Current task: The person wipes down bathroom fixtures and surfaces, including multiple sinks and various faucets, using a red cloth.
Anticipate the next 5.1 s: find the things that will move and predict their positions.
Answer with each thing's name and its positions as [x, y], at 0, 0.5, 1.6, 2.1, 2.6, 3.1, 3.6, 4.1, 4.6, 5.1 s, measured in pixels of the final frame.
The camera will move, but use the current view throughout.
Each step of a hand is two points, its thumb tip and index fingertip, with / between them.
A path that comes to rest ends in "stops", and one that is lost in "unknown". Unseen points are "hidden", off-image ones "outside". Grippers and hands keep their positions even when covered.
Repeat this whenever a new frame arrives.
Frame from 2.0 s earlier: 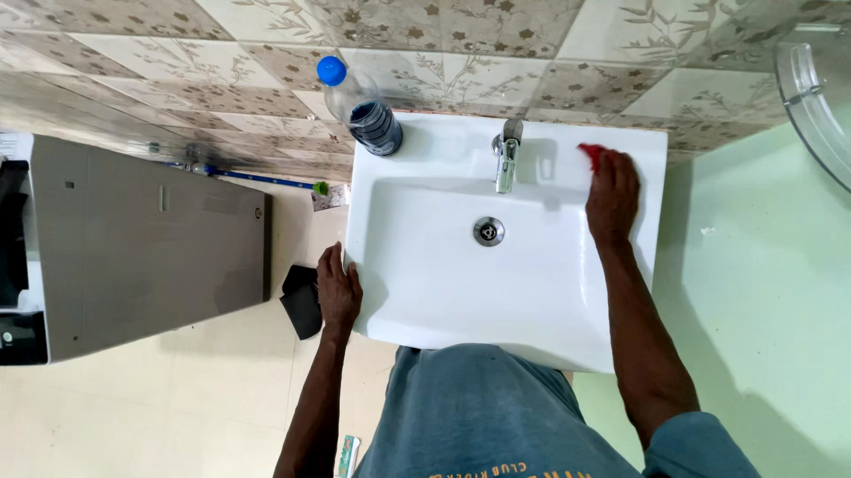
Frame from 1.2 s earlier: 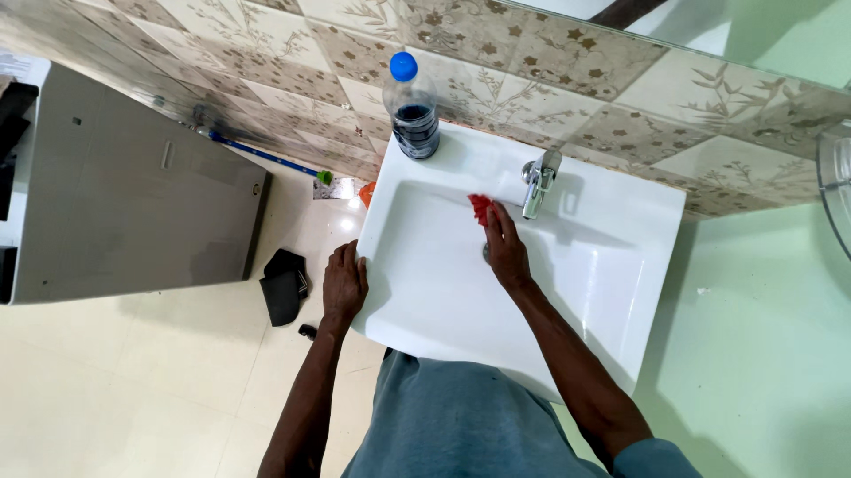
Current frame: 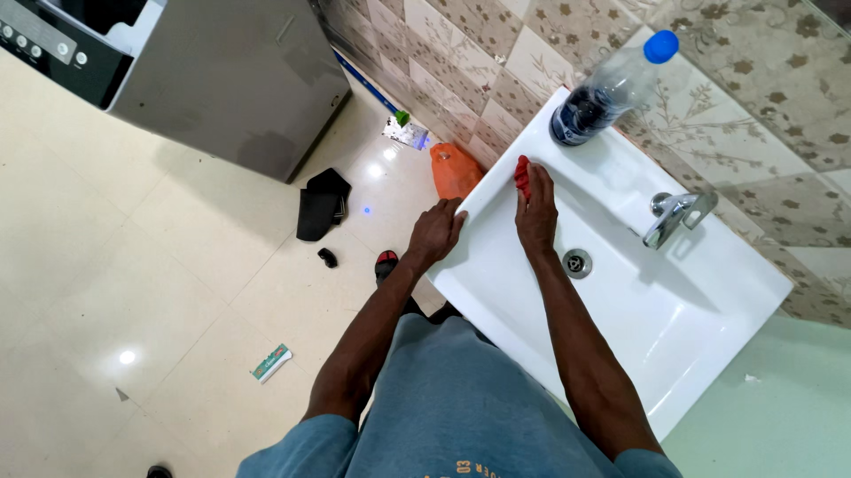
red cloth: [523, 175] [444, 266] outside outside [800, 197] [713, 181] [739, 268] outside outside outside
left hand: [463, 212]/[459, 202] [455, 210]/[457, 195] [467, 222]/[460, 187] [473, 223]/[469, 190] [474, 217]/[474, 186] [474, 222]/[474, 190] [472, 221]/[471, 193] [465, 220]/[463, 192] stops
right hand: [519, 192]/[528, 165] [451, 288]/[444, 267] outside outside [778, 224]/[814, 202] [720, 195]/[723, 185] [767, 299]/[783, 289] outside outside outside

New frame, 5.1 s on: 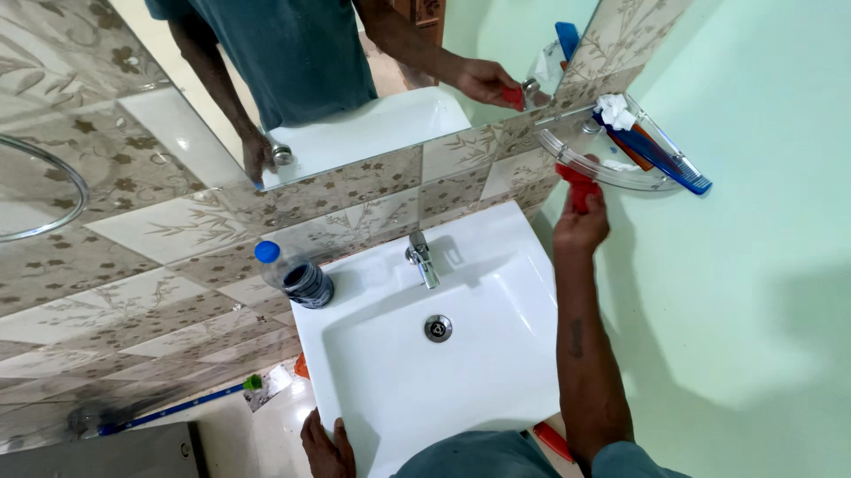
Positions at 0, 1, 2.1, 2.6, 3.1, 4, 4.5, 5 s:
red cloth: [580, 187] [440, 232] [307, 475] outside outside outside outside outside
left hand: [338, 420]/[316, 407] [343, 418]/[318, 399] outside outside outside outside outside outside
right hand: [601, 189]/[603, 177] [449, 247]/[446, 236] [319, 470]/[307, 454] outside outside outside outside outside

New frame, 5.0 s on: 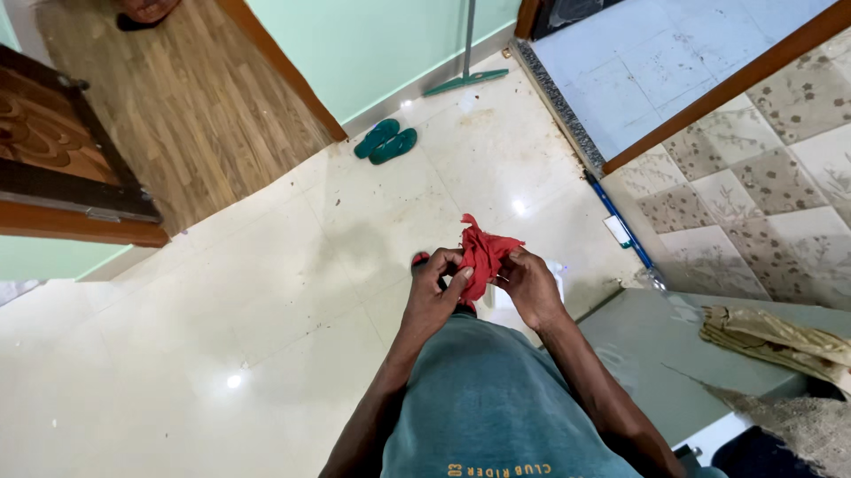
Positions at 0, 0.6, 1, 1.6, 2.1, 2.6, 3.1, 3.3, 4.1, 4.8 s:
red cloth: [483, 255] [549, 60] outside outside outside outside outside outside outside outside
left hand: [471, 271]/[467, 265] [524, 49]/[520, 49] outside outside outside outside outside outside outside outside
right hand: [518, 253]/[496, 249] [558, 80]/[558, 70] outside outside outside outside outside outside outside outside

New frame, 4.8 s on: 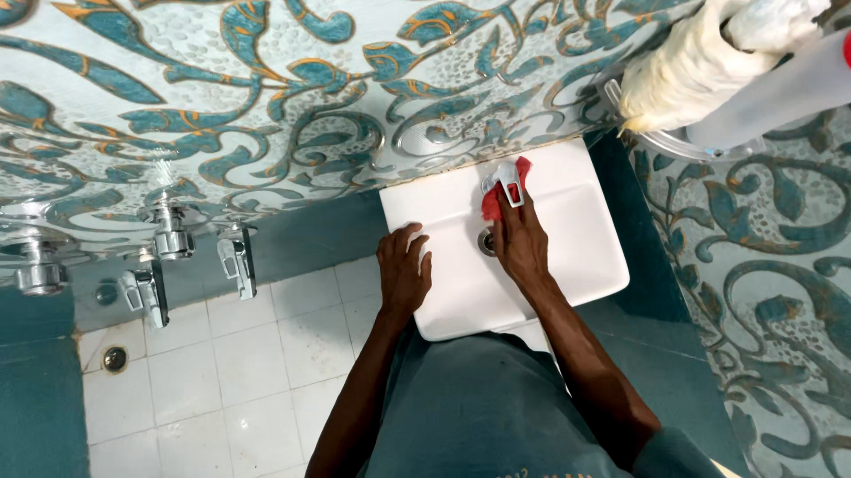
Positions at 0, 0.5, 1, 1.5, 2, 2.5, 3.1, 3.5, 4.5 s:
red cloth: [505, 190] [530, 222] [479, 175] [493, 162] [470, 183] [521, 191] [517, 223] [508, 242] [504, 233]
right hand: [500, 223]/[502, 194] [531, 227]/[525, 216] [492, 150]/[490, 165] [496, 188]/[493, 169] [481, 218]/[480, 199] [525, 213]/[521, 190] [519, 234]/[521, 211] [511, 244]/[523, 216] [512, 266]/[498, 252]

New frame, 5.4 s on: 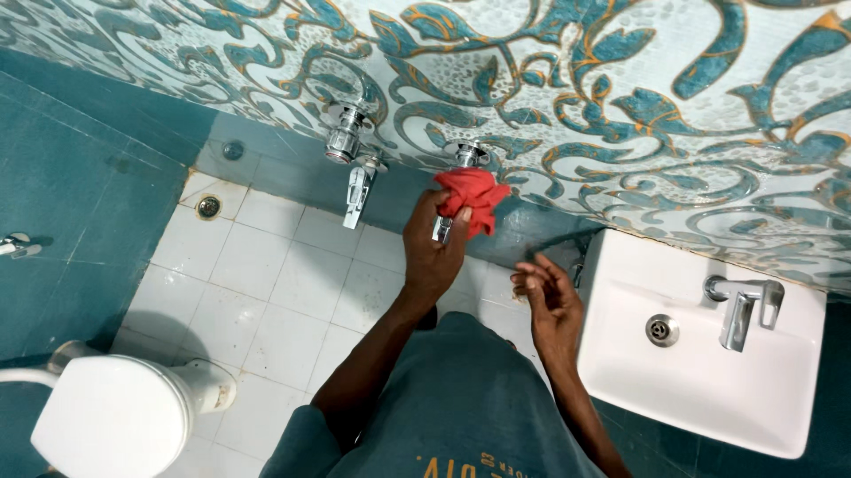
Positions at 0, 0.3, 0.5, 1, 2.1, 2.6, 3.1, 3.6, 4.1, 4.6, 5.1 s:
red cloth: [471, 197] [474, 164] [478, 168] [457, 179] [325, 132] [364, 169] [373, 206] [341, 181] stops
left hand: [466, 213]/[457, 200] [484, 201]/[484, 171] [478, 186]/[477, 168] [437, 182]/[445, 163] [359, 150]/[354, 161] [359, 188]/[350, 175] [338, 196]/[371, 204] [351, 196]/[360, 189] [361, 192]/[355, 181] [360, 191]/[353, 194] [364, 195]/[357, 196]
right hand: [530, 280]/[540, 255] [536, 284]/[545, 266] [569, 305]/[581, 295] [570, 307]/[593, 302] [573, 315]/[600, 314] [573, 312]/[597, 309] [570, 309]/[598, 309] [569, 309]/[594, 310] [568, 313]/[596, 311] [564, 314]/[597, 311] [559, 321]/[604, 310]

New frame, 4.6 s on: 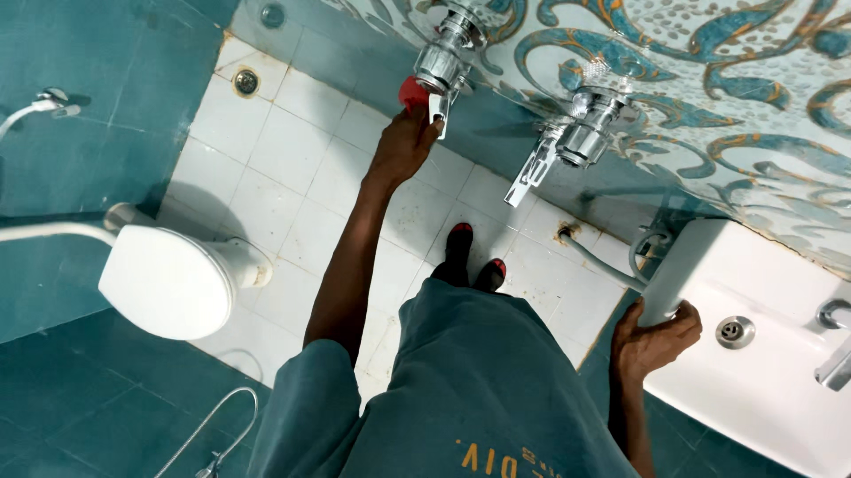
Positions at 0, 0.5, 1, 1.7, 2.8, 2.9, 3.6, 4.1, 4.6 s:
red cloth: [414, 93] [414, 101] [411, 85] [411, 96] [415, 131] [411, 144] [420, 134] [519, 146] [515, 188]
left hand: [439, 122]/[429, 122] [442, 126]/[433, 125] [435, 121]/[419, 110] [434, 128]/[417, 112] [436, 142]/[420, 140] [426, 158]/[417, 156] [428, 175]/[425, 147] [529, 152]/[526, 133] [516, 212]/[519, 185]

